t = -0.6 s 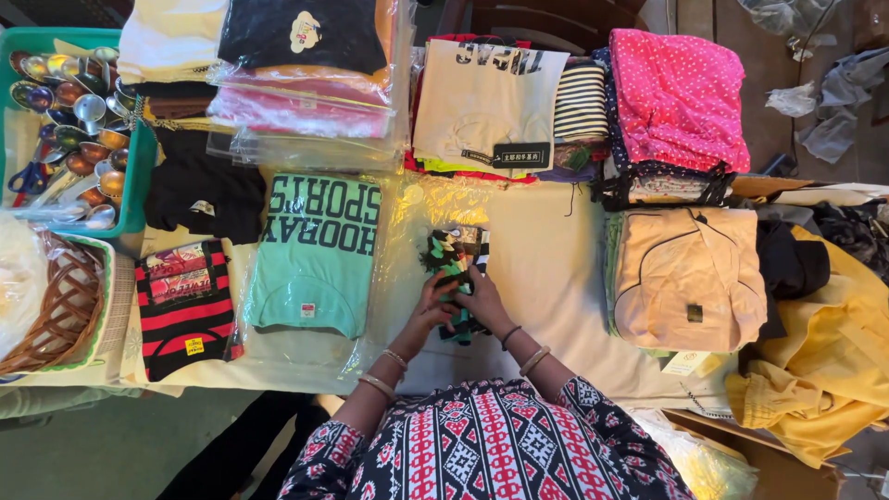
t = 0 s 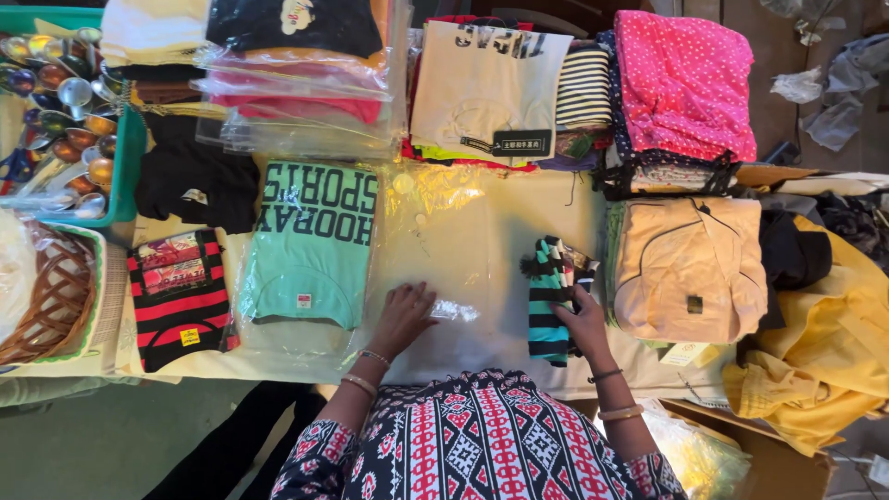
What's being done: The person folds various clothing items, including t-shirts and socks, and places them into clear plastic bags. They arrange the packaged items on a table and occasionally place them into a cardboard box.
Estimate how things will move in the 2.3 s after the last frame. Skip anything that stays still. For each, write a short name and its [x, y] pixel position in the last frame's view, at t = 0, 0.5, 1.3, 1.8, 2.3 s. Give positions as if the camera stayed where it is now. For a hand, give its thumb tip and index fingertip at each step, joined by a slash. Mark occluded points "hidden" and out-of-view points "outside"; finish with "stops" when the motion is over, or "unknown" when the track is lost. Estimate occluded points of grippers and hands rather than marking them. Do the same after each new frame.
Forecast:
bundle of green and black striped socks: [554, 296] [538, 305] [488, 313] [476, 320] [481, 317]
left hand: [432, 322]/[431, 292] [460, 326]/[460, 289] [448, 294]/[446, 291] [459, 285]/[459, 279] [458, 293]/[452, 293]
right hand: [553, 305]/[562, 297] [540, 329]/[549, 315] [504, 350]/[508, 334] [484, 359]/[473, 340] [499, 340]/[493, 316]

